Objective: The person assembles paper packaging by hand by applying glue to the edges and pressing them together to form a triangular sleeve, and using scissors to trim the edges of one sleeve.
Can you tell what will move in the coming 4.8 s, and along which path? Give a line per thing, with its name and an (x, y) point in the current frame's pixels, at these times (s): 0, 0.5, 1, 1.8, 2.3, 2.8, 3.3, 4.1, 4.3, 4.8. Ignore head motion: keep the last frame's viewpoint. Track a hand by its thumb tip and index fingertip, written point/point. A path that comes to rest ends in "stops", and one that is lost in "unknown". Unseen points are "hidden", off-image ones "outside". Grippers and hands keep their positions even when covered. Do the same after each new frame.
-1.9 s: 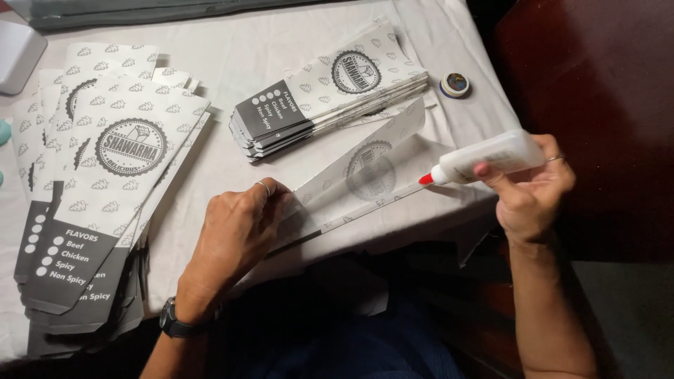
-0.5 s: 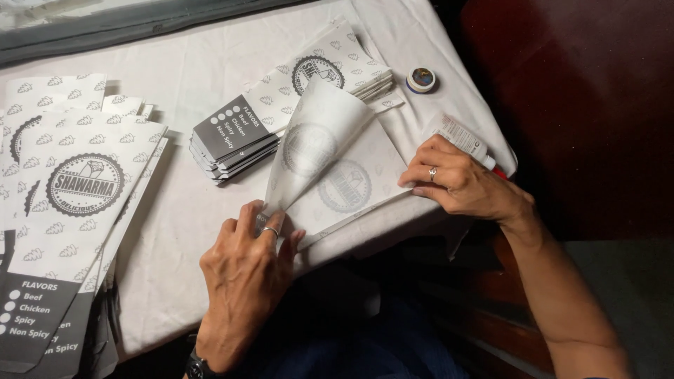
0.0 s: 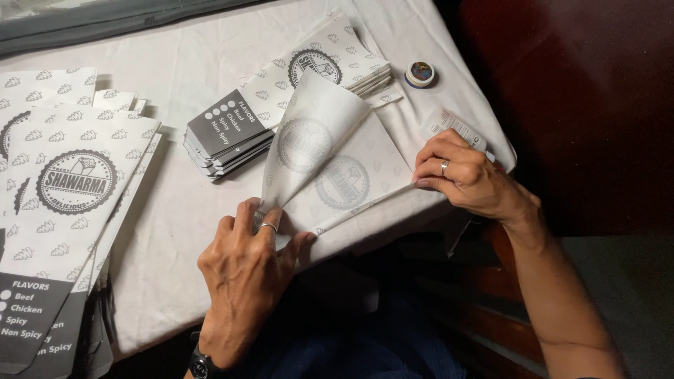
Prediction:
light blue scissors: outside outside outside outside outside outside outside (488, 223) (457, 253) (441, 279)
printed shawarma paper sleeve: (318, 187) (319, 188) (317, 189) (313, 192) (328, 191) (284, 243) (292, 245) (272, 239) (276, 255) (276, 247)
left hand: (310, 227)/(275, 220) (312, 229)/(276, 217) (300, 236)/(274, 218) (265, 261)/(255, 229) (348, 262)/(354, 231) (318, 271)/(306, 276) (350, 269)/(354, 280) (366, 243)/(346, 212) (340, 239)/(350, 231) (333, 232)/(289, 175)
right hand: (414, 183)/(415, 178) (399, 187)/(412, 177) (400, 177)/(407, 170) (399, 224)/(402, 179) (398, 209)/(403, 178) (239, 126)/(217, 111) outside (492, 261)/(468, 250) (468, 290)/(448, 281) (451, 315)/(435, 308)

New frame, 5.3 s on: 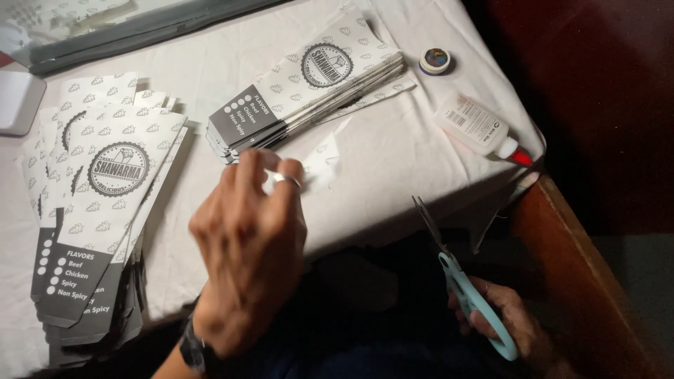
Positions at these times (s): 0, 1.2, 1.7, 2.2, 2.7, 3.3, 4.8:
light blue scissors: (459, 274) (431, 276) (424, 279) (421, 274) (420, 275) (419, 272) (452, 156)
printed shawarma paper sleeve: (300, 184) (303, 262) (299, 271) (310, 279) (312, 281) (313, 280) (271, 230)
left hand: (273, 172)/(288, 173) (359, 270)/(375, 284) (352, 282)/(371, 295) (366, 289)/(381, 291) (369, 292)/(384, 294) (370, 290)/(385, 294) (304, 189)/(330, 192)
right hand: (470, 311)/(446, 288) (436, 311)/(426, 311) (434, 317)/(420, 312) (422, 305)/(409, 289) (421, 305)/(408, 285) (419, 304)/(407, 288) (452, 194)/(442, 200)

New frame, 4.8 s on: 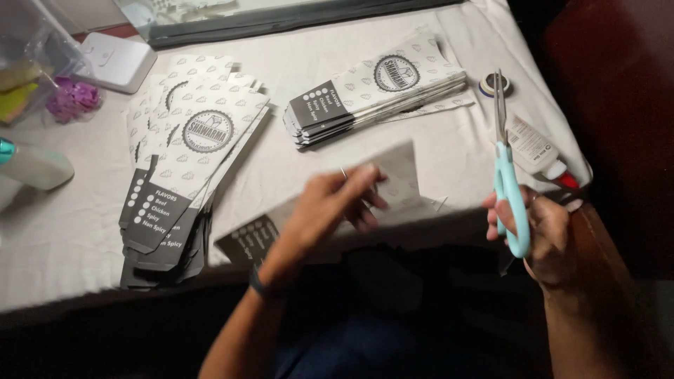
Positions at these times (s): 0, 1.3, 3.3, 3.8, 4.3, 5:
white glue bottle with red tip: (535, 151) hidden (634, 162) (486, 177) (490, 181) (346, 225)
light blue scissors: (505, 166) (107, 124) (87, 143) stops
printed shawarma paper sleeve: (332, 205) (345, 205) (345, 174) (341, 175) (343, 175) (342, 182)
left hand: (372, 171)/(386, 183) (366, 217)/(365, 199) (363, 209)/(364, 190) (348, 225)/(356, 198) (338, 212)/(358, 199) (327, 186)/(338, 193)
right hand: (499, 203)/(486, 209) (122, 138)/(123, 112) (536, 170)/(574, 153) (481, 191)/(516, 175) (485, 193)/(527, 165) (325, 243)/(337, 217)

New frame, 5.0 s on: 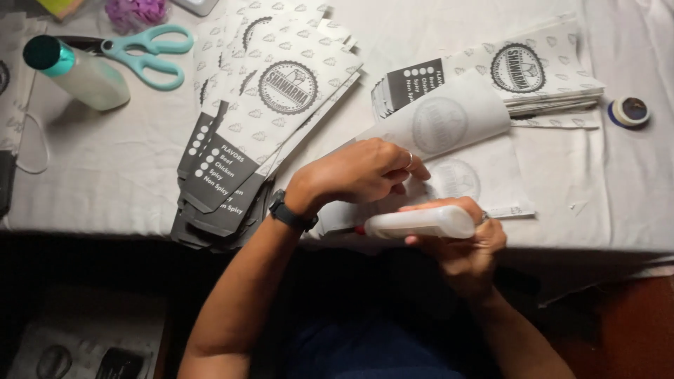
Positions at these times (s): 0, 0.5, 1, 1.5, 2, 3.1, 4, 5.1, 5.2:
white glue bottle with red tip: (419, 223) (578, 194) (642, 196) (644, 196) (644, 196) (644, 196) (644, 196) outside outside
printed shawarma paper sleeve: (423, 174) (425, 165) (440, 186) (437, 188) (436, 187) (433, 191) (493, 77) (495, 71) (495, 71)
printed shawarma paper sleeve: (268, 114) (268, 114) (268, 114) (268, 114) (268, 114) (268, 114) (436, 217) (448, 188) (445, 194)
left hand: (407, 175)/(413, 183) (409, 187)/(432, 188) (410, 223)/(411, 193) (369, 228)/(378, 223) (366, 224)/(375, 219) (449, 202)/(448, 156) (409, 232)/(449, 207) (410, 202)/(413, 191) (406, 186)/(401, 186)
right hand: (392, 237)/(413, 213) (593, 202)/(617, 176) (668, 172)/outside (509, 223)/(505, 210) (509, 216)/(506, 207) (458, 220)/(469, 139) (547, 117)/(510, 78) outside outside

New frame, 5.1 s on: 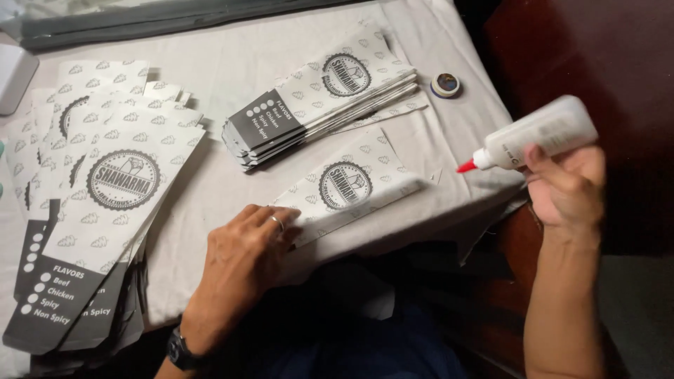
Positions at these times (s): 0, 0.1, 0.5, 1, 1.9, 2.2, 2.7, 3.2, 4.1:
white glue bottle with red tip: (535, 135) (522, 144) (461, 169) (392, 195) (477, 148) (470, 148) stops
left hand: (293, 228)/(293, 218) (284, 215)/(281, 217) (276, 199)/(265, 204) (271, 192)/(269, 194) (299, 244)/(304, 240) (297, 243)/(305, 240) (301, 242)/(305, 243) (261, 261)/(265, 254) (298, 243)/(237, 213)
right hand: (525, 149)/(531, 132) (515, 160)/(527, 147) (455, 179)/(492, 159) (391, 200)/(414, 180) (473, 142)/(491, 124) (389, 205)/(384, 199) (376, 194)/(371, 192) (347, 209)/(324, 161) (360, 218)/(364, 130)

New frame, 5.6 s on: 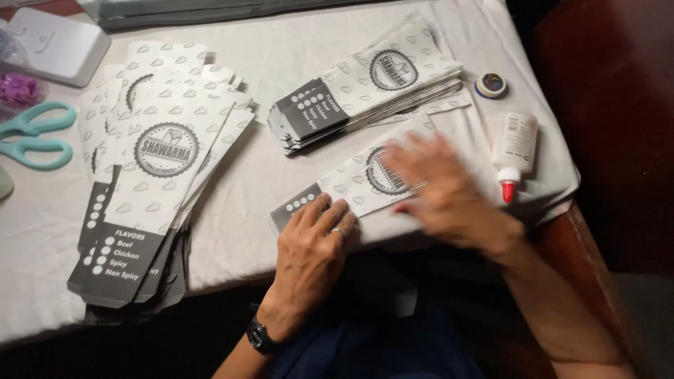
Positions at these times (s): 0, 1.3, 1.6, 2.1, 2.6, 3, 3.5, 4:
white glue bottle with red tip: (516, 151) (548, 146) (513, 153) (466, 177) (345, 211) (524, 154) stops
left hand: (345, 223)/(350, 214) (334, 208)/(330, 214) (330, 192)/(323, 193) (329, 187)/(326, 193) (328, 188)/(330, 187) (344, 219)/(344, 216) (309, 227)/(319, 221) (311, 227)/(326, 220)
right hand: (395, 210)/(388, 160) (546, 155)/(574, 146) (510, 159)/(537, 152) (465, 186)/(494, 178) (352, 222)/(364, 206) (531, 144)/(559, 125) (439, 184)/(433, 181) (440, 178)/(433, 177)

